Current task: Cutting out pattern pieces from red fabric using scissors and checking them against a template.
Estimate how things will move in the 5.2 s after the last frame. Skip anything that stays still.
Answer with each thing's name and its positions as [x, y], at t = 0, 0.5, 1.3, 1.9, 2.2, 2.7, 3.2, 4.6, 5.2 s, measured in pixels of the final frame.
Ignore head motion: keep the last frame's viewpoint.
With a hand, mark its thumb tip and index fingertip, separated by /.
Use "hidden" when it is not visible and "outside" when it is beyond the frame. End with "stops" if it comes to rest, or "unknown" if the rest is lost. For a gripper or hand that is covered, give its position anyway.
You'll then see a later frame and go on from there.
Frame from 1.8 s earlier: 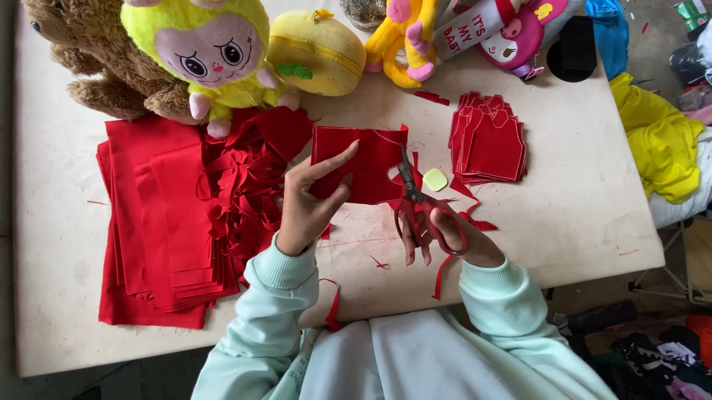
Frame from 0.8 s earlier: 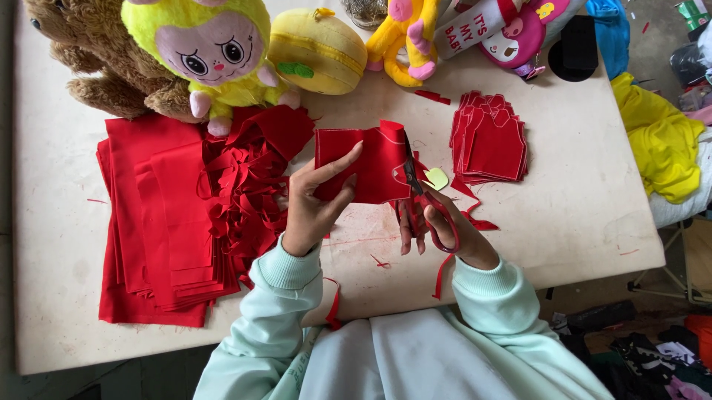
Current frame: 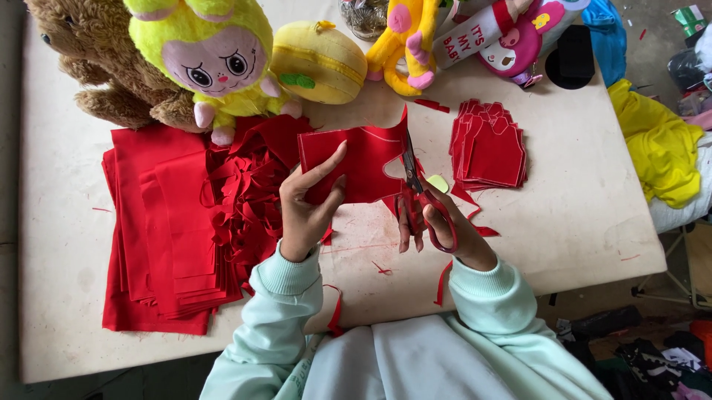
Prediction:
red-handled scissors: [416, 192] [412, 196] [413, 195] [414, 192] [414, 193] [411, 197] [412, 202] stops
red fabric piece with chalk outline: [352, 164] [350, 163] [349, 164] [349, 164] [353, 158] [387, 147] [369, 187] [361, 187] [362, 188]
left hand: [342, 179]/[340, 150] [341, 176]/[338, 145] [347, 176]/[341, 150] [348, 178]/[337, 145] [345, 170]/[300, 117] [379, 171]/[376, 127] [368, 170]/[386, 142] [358, 182]/[393, 146] [360, 183]/[397, 146]
right hand: [428, 209]/[395, 186] [419, 214]/[390, 185] [422, 215]/[389, 190] [416, 216]/[393, 186] [423, 215]/[391, 188] [424, 219]/[389, 204] [421, 224]/[385, 206] [413, 231]/[401, 224] [411, 229]/[406, 223]

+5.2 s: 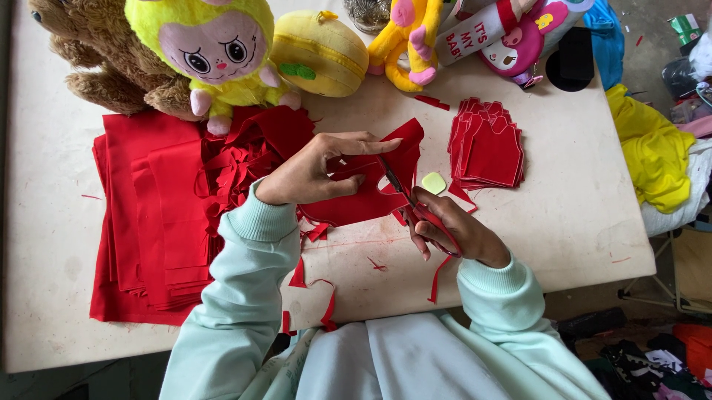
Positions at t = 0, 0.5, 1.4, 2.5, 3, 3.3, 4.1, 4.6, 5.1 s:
red-handled scissors: [411, 204] [411, 205] [414, 202] [414, 204] [431, 185] [417, 183] [409, 186] [405, 191] [408, 222]
red fabric piece with chalk outline: [363, 183] [362, 183] [361, 181] [362, 185] [379, 158] [384, 149] [370, 143] [348, 127] [331, 116]
left hand: [361, 179]/[400, 143] [361, 178]/[400, 141] [361, 177]/[399, 139] [365, 179]/[401, 145] [360, 167]/[337, 119] [359, 169]/[352, 152] [363, 163]/[357, 136] [368, 141]/[349, 113] [352, 128]/[344, 112]
right hand: [411, 227]/[404, 221] [414, 232]/[402, 221] [414, 225]/[411, 220] [415, 227]/[412, 221] [429, 192]/[413, 197] [415, 185]/[404, 193] [408, 197]/[396, 200] [408, 209]/[389, 207] [432, 238]/[387, 235]

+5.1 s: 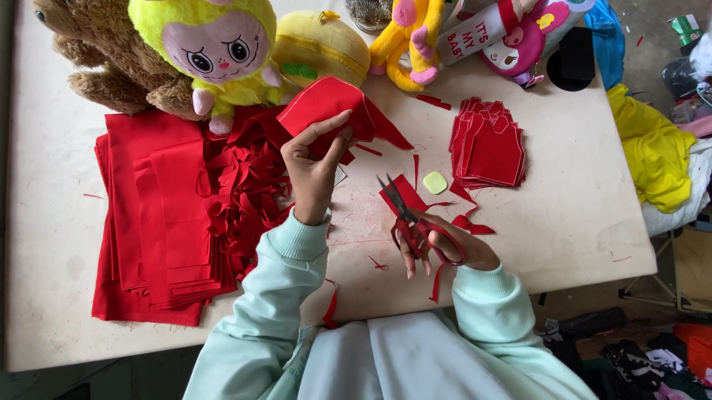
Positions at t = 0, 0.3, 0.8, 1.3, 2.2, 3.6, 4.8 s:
red-handled scissors: [409, 220] [410, 205] [411, 196] [413, 197] [413, 192] stops
red fabric piece with chalk outline: [334, 113] [347, 129] [350, 136] [349, 135] [349, 134] [345, 132] [351, 138]
left hand: [354, 126]/[347, 109] [374, 140]/[359, 116] [379, 153]/[369, 129] [376, 154]/[368, 131] [377, 154]/[369, 131] [377, 153]/[367, 128] [379, 158]/[373, 133]
right hand: [434, 236]/[388, 233] [429, 223]/[386, 203] [421, 222]/[393, 205] [424, 225]/[401, 214] [422, 224]/[403, 212] [418, 222]/[409, 213] [414, 221]/[411, 214]

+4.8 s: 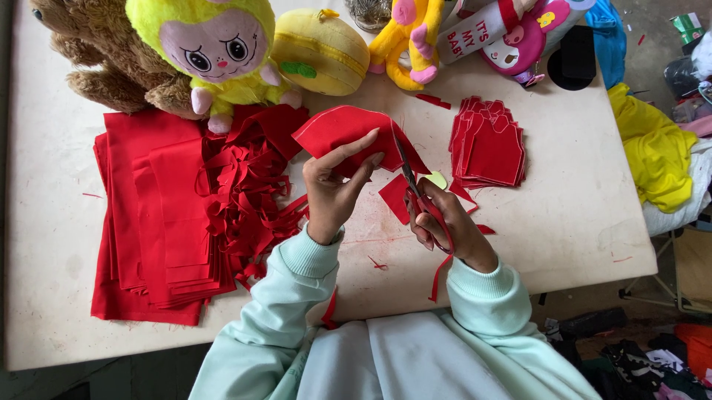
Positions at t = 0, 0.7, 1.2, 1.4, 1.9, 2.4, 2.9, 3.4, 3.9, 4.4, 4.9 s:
red fabric piece with chalk outline: [349, 138] [347, 145] [345, 146] [345, 145] [344, 144] [349, 147] [349, 148] [356, 149] [357, 150] [360, 155] [361, 157]
left hand: [378, 158]/[372, 133] [373, 159]/[363, 134] [372, 167]/[359, 136] [373, 166]/[358, 136] [372, 165]/[357, 134] [379, 169]/[364, 136] [379, 168]/[363, 135] [384, 171]/[371, 138] [385, 172]/[371, 140] [389, 176]/[372, 144] [390, 174]/[369, 145]
right hand: [413, 221]/[410, 214] [406, 218]/[406, 216] [411, 220]/[397, 216] [410, 219]/[397, 216] [405, 217]/[401, 216] [411, 215]/[395, 209] [408, 214]/[396, 209] [417, 215]/[392, 206] [414, 213]/[394, 206] [415, 211]/[386, 188] [411, 211]/[386, 184]

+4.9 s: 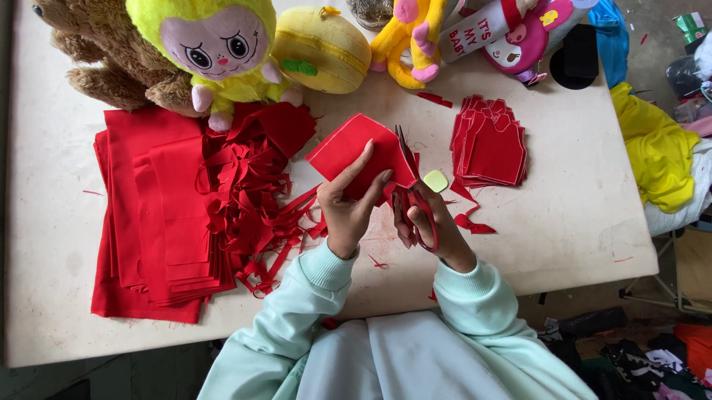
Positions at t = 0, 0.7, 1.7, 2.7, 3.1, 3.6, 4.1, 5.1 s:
red-handled scissors: [411, 187] [418, 185] [415, 197] [420, 187] [447, 154] [427, 171] [425, 166] [430, 164]
red fabric piece with chalk outline: [362, 156] [356, 151] [355, 155] [369, 174] [382, 194] [364, 176] [366, 172] [370, 154]
left hand: [391, 173]/[370, 144] [378, 171]/[365, 144] [379, 179]/[365, 144] [389, 194]/[383, 158] [386, 206]/[392, 187] [340, 167]/[346, 151] [331, 168]/[320, 136] [365, 188]/[361, 168]
right hand: [412, 211]/[387, 183] [421, 209]/[401, 205] [411, 226]/[404, 205] [421, 207]/[401, 200] [402, 183]/[420, 156] [392, 196]/[404, 179] [399, 178]/[408, 162] [394, 177]/[412, 167]

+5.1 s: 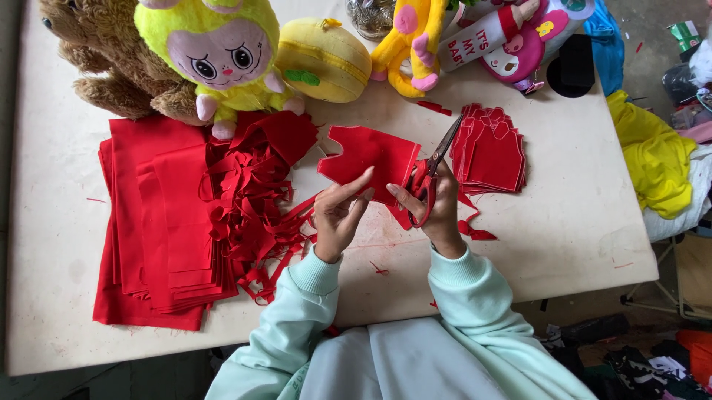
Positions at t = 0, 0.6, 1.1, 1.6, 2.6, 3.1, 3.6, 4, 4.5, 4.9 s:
red-handled scissors: [429, 171] [403, 196] [398, 212] [397, 209] [397, 208] [397, 207] [397, 206] [398, 204] stops
red fabric piece with chalk outline: [370, 161] [343, 154] [341, 152] [339, 152] [339, 150] [341, 150] [338, 149] [339, 146] [346, 151] [348, 149]
left hand: [366, 195]/[362, 175] [369, 175]/[346, 140] [375, 174]/[344, 144] [374, 173]/[340, 143] [375, 171]/[341, 143] [379, 172]/[343, 142] [377, 171]/[340, 142] [378, 169]/[340, 139] [384, 173]/[349, 142] [386, 173]/[351, 141]
right hand: [394, 184]/[412, 174] [397, 221]/[384, 204] [392, 241]/[386, 229] [390, 235]/[387, 225] [390, 232]/[388, 223] [393, 234]/[388, 221] [393, 235]/[393, 223] [391, 231]/[395, 223] [395, 229]/[393, 220] [396, 225]/[393, 219]

